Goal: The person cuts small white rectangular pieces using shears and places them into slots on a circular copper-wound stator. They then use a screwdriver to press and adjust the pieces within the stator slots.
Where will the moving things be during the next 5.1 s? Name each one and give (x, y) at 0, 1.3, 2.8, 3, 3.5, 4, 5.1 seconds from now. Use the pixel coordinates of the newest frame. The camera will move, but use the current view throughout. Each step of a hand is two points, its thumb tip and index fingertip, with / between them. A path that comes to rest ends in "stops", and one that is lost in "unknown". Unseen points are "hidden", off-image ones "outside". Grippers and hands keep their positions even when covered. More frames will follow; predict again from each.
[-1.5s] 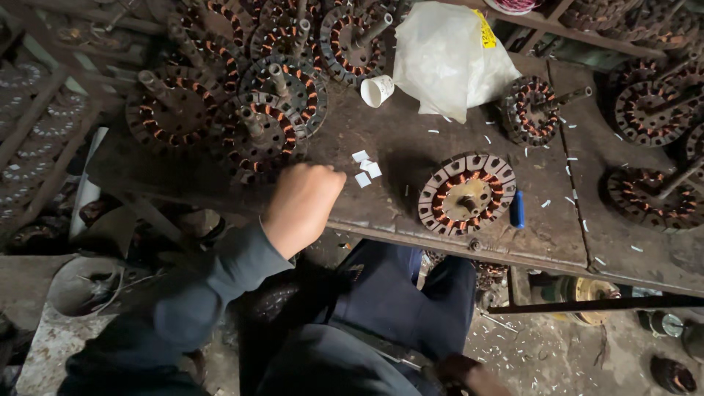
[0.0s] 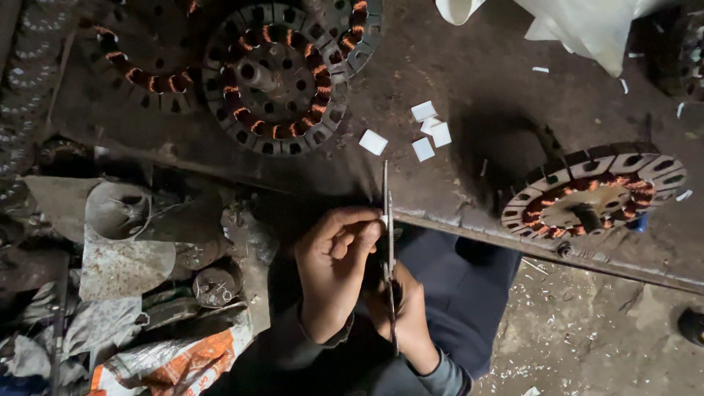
large metal shears: (389, 264) (380, 279) (369, 272) (364, 263) (369, 264) (370, 267) (371, 273)
small white rectangular piece: (384, 220) hidden (367, 215) (358, 213) (362, 222) (366, 223) (366, 238)
left hand: (376, 228)/(375, 215) (360, 205)/(373, 175) (354, 225)/(356, 206) (343, 223)/(345, 210) (351, 229)/(351, 219) (355, 229)/(356, 221) (357, 244)/(356, 233)
right hand: (375, 295)/(384, 291) (358, 302)/(377, 298) (338, 319)/(365, 296) (332, 306)/(364, 289) (349, 298)/(365, 289) (344, 305)/(366, 287) (359, 307)/(373, 306)

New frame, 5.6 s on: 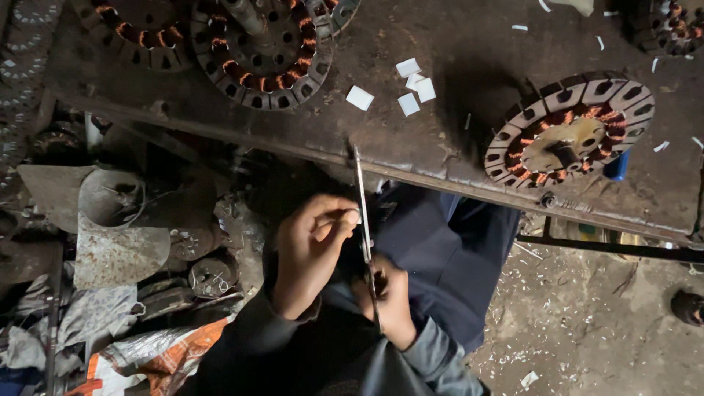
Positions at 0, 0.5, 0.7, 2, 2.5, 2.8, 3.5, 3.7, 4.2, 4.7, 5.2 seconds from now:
large metal shears: (367, 246) (393, 256) (395, 249) (396, 237) (399, 233) (399, 235) (400, 234) (399, 234) (391, 231) (362, 226) (364, 230)
small white rectangular piece: (357, 217) (392, 162) (433, 140) (437, 125) stops
small white rectangular piece: (426, 90) (426, 90) (426, 90) hidden hidden hidden hidden hidden hidden (350, 176) (352, 183)
left hand: (352, 217)/(352, 210) (383, 161)/(386, 152) (431, 133)/(442, 127) (440, 74)/(444, 56) (441, 68)/(420, 67) (448, 77)/(437, 61) (461, 83)/(457, 88) (462, 87)/(457, 88) (397, 170)/(402, 159) (340, 179)/(344, 169) (344, 181)/(343, 171)
right hand: (357, 282)/(368, 282) (367, 277)/(373, 276) (366, 271)/(369, 267) (368, 269)/(384, 278) (368, 268)/(383, 277) (370, 267)/(385, 278) (370, 269)/(385, 277) (370, 268)/(386, 276) (366, 269)/(390, 230) (327, 260)/(359, 251) (356, 259)/(363, 253)

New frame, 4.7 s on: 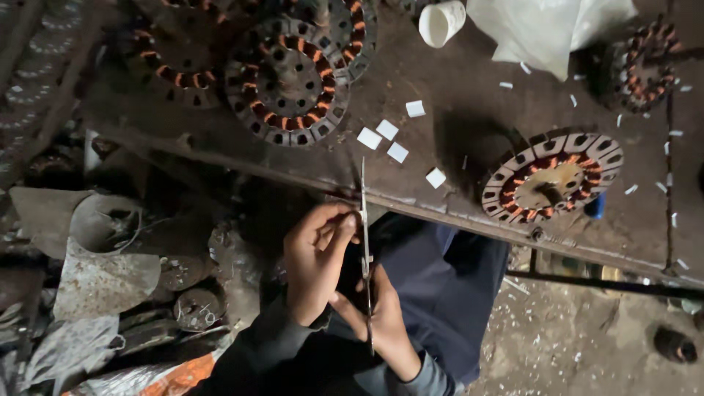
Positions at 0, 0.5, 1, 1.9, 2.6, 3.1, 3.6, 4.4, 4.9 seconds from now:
small white rectangular piece: (359, 218) (359, 228) (360, 230) (358, 236) (354, 226) (446, 159) stops
small white rectangular piece: (397, 152) (397, 152) (397, 152) (397, 152) (397, 152) (397, 152) (397, 152) (396, 115) (398, 109)
left hand: (350, 220)/(354, 211) (354, 223)/(353, 213) (356, 223)/(356, 215) (351, 232)/(353, 225) (355, 224)/(355, 212) (471, 150)/(469, 150) (430, 116)/(418, 116) (403, 109)/(397, 102) (403, 107)/(397, 95)
right hand: (332, 296)/(363, 288) (358, 296)/(365, 290) (355, 301)/(367, 290) (358, 310)/(366, 303) (356, 308)/(366, 304) stops

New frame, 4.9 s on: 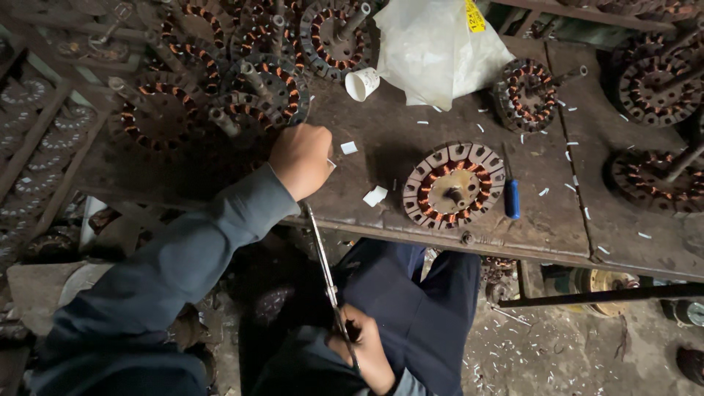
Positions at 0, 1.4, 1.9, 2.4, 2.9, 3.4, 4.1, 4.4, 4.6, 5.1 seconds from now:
large metal shears: (331, 293) (334, 291) (340, 294) (345, 291) (333, 286) (334, 291) (335, 297) (330, 299) (332, 307) (325, 296)
small white rectangular piece: (331, 164) hidden hidden (322, 161) (321, 243) (324, 253) (322, 262) (300, 244) (354, 202) (374, 198)
left hand: (333, 161)/(324, 153) (337, 163)/(336, 167) (350, 164)/(350, 164) (315, 160)/(317, 158) (305, 243)/(308, 235) (308, 247)/(308, 243) (307, 257)/(308, 255) (289, 233)/(288, 225) (333, 196)/(337, 191) (361, 161)/(369, 160)
right hand: (331, 339)/(338, 335) (331, 340)/(341, 335) (331, 325)/(342, 333) (338, 320)/(343, 326) (310, 325)/(332, 311) (320, 322)/(335, 313) (334, 332)/(341, 325) (334, 335)/(342, 332) (337, 338)/(343, 331) (330, 333)/(340, 329)

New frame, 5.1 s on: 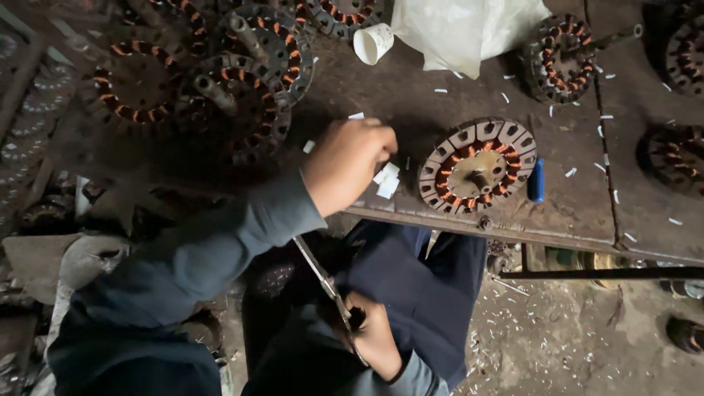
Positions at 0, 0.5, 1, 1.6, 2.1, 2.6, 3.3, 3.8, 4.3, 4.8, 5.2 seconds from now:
large metal shears: (330, 286) (329, 284) (329, 283) (328, 284) (329, 283) (354, 282) (338, 272) (338, 271) (341, 273) (342, 279) (325, 271)
small white rectangular piece: (309, 146) (309, 146) (326, 146) hidden hidden (310, 203) (330, 236) (332, 239) (338, 245) (347, 219) (383, 174)
left hand: (381, 149)/(391, 148) (315, 136)/(314, 143) (332, 149)/(326, 137) (325, 171)/(330, 169) (331, 163)/(337, 160) (299, 202)/(300, 193) (311, 233)/(314, 228) (314, 234)/(317, 229) (320, 241)/(323, 237) (323, 217)/(323, 208) (386, 158)/(386, 159)
right hand: (335, 325)/(345, 322) (335, 327)/(346, 322) (336, 327)/(347, 323) (334, 328)/(345, 324) (337, 328)/(346, 324) (333, 323)/(343, 308) (333, 306)/(339, 297) (327, 305)/(342, 296) (335, 308)/(341, 298) stops

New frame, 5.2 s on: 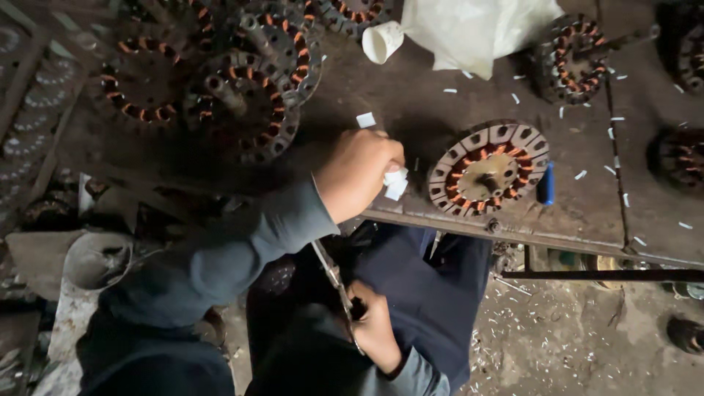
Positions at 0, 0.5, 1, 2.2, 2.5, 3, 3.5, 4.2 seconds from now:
large metal shears: (333, 275) (336, 274) (338, 280) (352, 275) (351, 277) (357, 286) (366, 297) (357, 350)
small white rectangular piece: (365, 120) (365, 120) hidden (345, 239) (340, 239) (348, 246) (356, 211) (367, 161)
left hand: (400, 164)/(400, 165) (377, 105)/(381, 102) (384, 124)/(385, 123) (327, 244)/(331, 234) (324, 248)/(325, 237) (336, 254)/(336, 243) (344, 259)/(345, 248) (369, 167)/(360, 151)
right hand: (337, 313)/(349, 308) (334, 314)/(356, 311) (341, 321)/(354, 315) (324, 303)/(348, 298) (329, 306)/(350, 299) (335, 315)/(349, 303) (352, 332)/(363, 329) (395, 370)/(388, 344)

